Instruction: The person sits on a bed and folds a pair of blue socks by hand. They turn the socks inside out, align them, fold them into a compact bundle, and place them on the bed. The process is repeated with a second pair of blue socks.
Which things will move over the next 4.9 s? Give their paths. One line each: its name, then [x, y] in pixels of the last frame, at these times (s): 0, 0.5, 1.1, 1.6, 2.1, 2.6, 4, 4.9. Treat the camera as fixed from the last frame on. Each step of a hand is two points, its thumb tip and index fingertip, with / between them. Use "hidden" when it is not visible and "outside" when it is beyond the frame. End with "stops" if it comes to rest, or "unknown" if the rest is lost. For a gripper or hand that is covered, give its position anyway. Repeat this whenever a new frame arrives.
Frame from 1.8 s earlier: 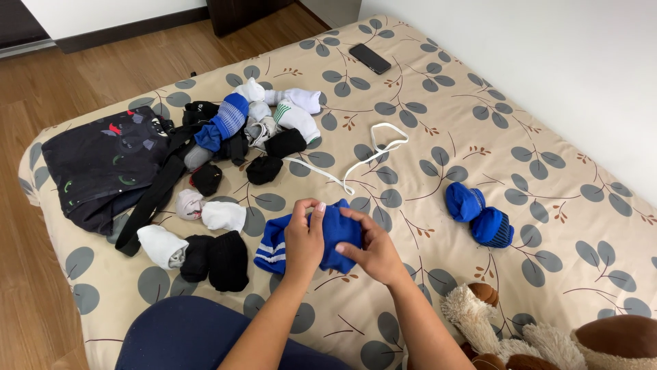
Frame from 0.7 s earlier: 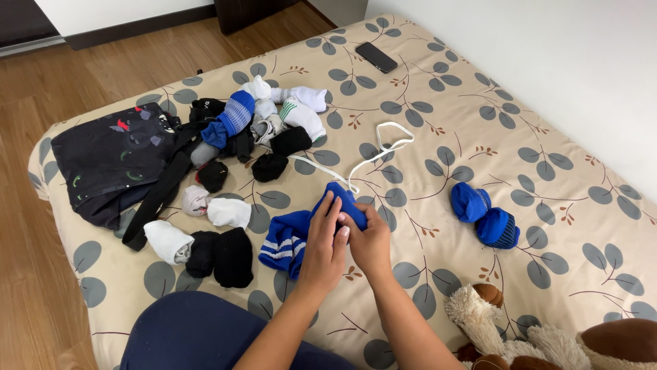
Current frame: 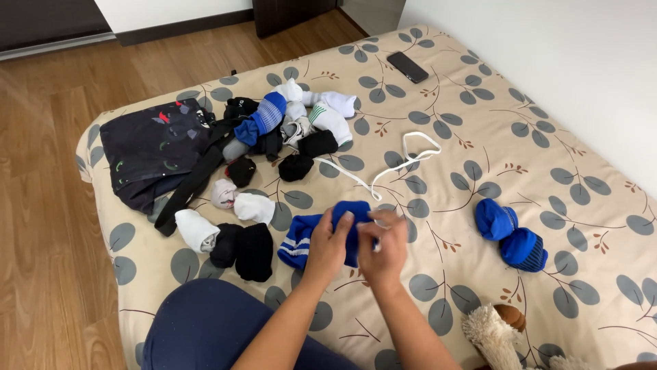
blue socks with white stripes: [328, 232] [333, 232] [344, 230] [340, 229] [363, 157] [330, 193] [333, 211] [337, 229]
left hand: [352, 211]/[347, 205] [357, 219]/[333, 191] [350, 220]/[356, 205] [324, 226]/[381, 235] [372, 147]/[368, 131] [336, 243]/[334, 266] [331, 257]/[335, 257] [335, 247]/[331, 246]
right hand: [360, 222]/[363, 228] [343, 247]/[350, 208] [363, 224]/[361, 216] [359, 227]/[364, 202] [366, 239]/[363, 211] [344, 265]/[339, 246] [333, 282]/[330, 259] [353, 273]/[353, 277]

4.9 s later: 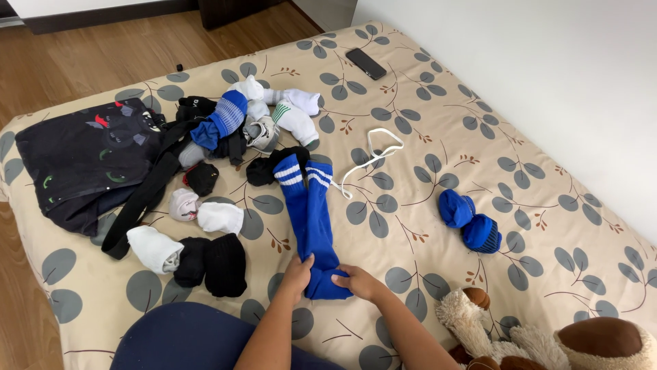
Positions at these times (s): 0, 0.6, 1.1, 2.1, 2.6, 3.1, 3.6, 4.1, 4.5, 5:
blue socks with white stripes: [311, 231] [307, 227] [310, 228] [309, 225] [305, 253] [306, 245] [309, 243] [327, 248] [322, 274] [319, 270]
left hand: [310, 250]/[305, 249] [305, 257]/[302, 249] [308, 254]/[301, 253] [300, 238]/[296, 254] [299, 252]/[294, 256] [305, 239]/[307, 243] [305, 247]/[300, 256] [305, 264]/[303, 265] [314, 245]/[314, 250] [310, 245]/[308, 243]
right hand: [331, 274]/[330, 278] [314, 284]/[317, 260] [338, 289]/[319, 275] [324, 275]/[312, 248] [317, 305]/[300, 286] [316, 249]/[323, 250] [314, 276]/[318, 245] [338, 264]/[344, 231] [343, 293]/[321, 265] [341, 287]/[314, 276]

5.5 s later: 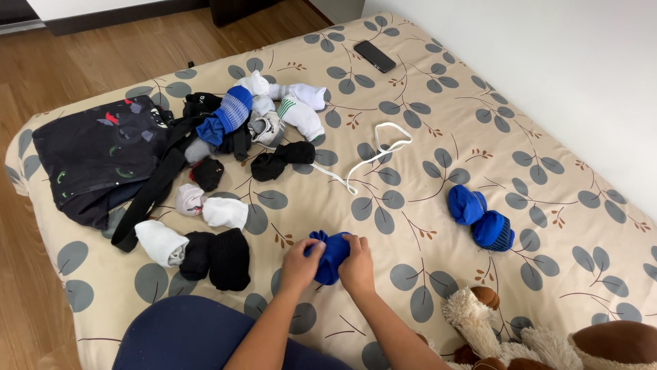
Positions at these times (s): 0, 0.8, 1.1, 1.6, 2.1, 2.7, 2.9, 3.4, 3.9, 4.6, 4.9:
blue socks with white stripes: [328, 256] [333, 257] [338, 244] [329, 255] [320, 265] [321, 268] [321, 282] [324, 244] [310, 247] [457, 203] [465, 168]
left hand: [323, 242]/[318, 243] [320, 251]/[318, 240] [326, 250]/[322, 235] [312, 235]/[321, 225] [309, 237]/[318, 241] [315, 235]/[315, 245] [312, 250]/[310, 259] [336, 257]/[308, 227] [317, 240]/[302, 225] [321, 272]/[321, 258] [328, 283]/[328, 252]
right hand: [353, 259]/[345, 237] [336, 259]/[342, 251] [358, 248]/[359, 242] [343, 277]/[348, 269] [340, 282]/[333, 274] [327, 256]/[322, 247] [323, 258]/[317, 248] [354, 238]/[342, 234] [329, 233]/[326, 234] [469, 216]/[468, 221] [479, 177]/[477, 183]

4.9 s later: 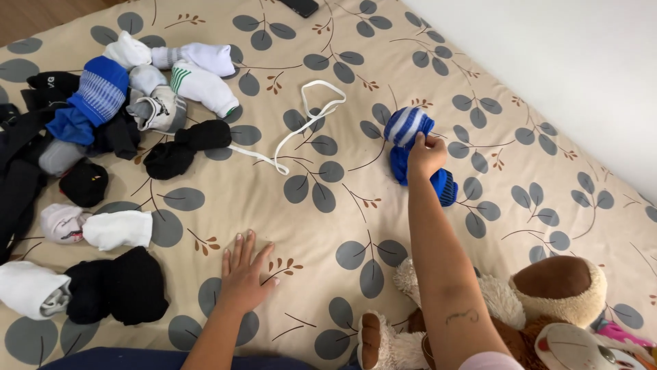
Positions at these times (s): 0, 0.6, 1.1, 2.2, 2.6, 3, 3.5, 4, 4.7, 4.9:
blue socks with white stripes: [408, 126] [399, 145] stops
long blue socks with thin white stripes: [92, 98] [92, 98] [92, 98] [92, 98] [92, 98] [92, 98] [92, 98] [110, 97] [229, 214] [230, 220]
blue sock bundle with pale cuff: [400, 164] [430, 151] [473, 178] stops
blue sock bundle with dark ribbed cuff: [443, 187] [443, 187] [438, 186] [440, 168] stops
left hand: [276, 279]/[272, 244] [275, 283]/[270, 247] [279, 280]/[264, 245] [286, 279]/[267, 243] [287, 279]/[268, 242] [286, 280]/[268, 243] [200, 230]/[189, 219] [201, 225]/[192, 214] [223, 217]/[220, 210] [215, 225]/[223, 221]
right hand: [424, 133]/[423, 140] [440, 138]/[439, 146] [430, 191]/[446, 177] [431, 195]/[454, 206] [352, 168]/[366, 145] [323, 176]/[340, 164] [176, 176]/[182, 184] [117, 118]/[124, 105] [248, 227]/[247, 225] [276, 206]/[273, 207]

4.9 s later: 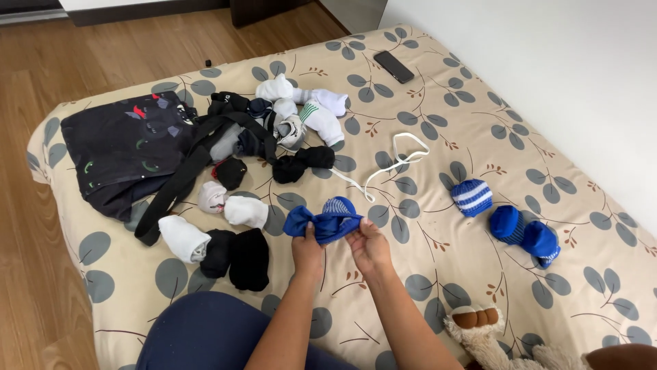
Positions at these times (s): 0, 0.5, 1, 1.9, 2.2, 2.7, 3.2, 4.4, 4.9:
long blue socks with thin white stripes: [324, 221] [335, 254] [342, 264] [349, 240] [358, 224] [339, 251] [329, 246] [340, 225] [348, 220]
left hand: [310, 223]/[313, 223] [305, 225]/[317, 229] [351, 256]/[331, 235] [278, 238]/[279, 238] [300, 242]/[288, 235] [335, 251]/[342, 235] [296, 218]/[273, 223] [323, 242]/[308, 215] [334, 239]/[321, 212]
right hand: [362, 219]/[360, 219] [352, 207]/[340, 222] [350, 234]/[372, 232] [412, 236]/[407, 239] [433, 213]/[422, 213] [374, 223]/[366, 239] [408, 224]/[406, 231] [400, 225]/[403, 228] [378, 215]/[393, 190]

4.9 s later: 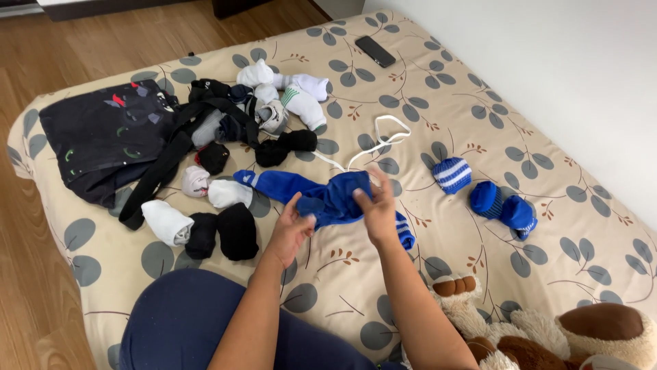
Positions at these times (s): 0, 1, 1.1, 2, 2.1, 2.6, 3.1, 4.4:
long blue socks with thin white stripes: [326, 198] [317, 60] [328, 59] [353, 96] [358, 97] [347, 91] [356, 75] [326, 83]
left hand: [314, 217]/[301, 194] outside outside outside outside outside outside outside
right hand: [355, 192]/[368, 168] outside outside outside outside outside outside outside

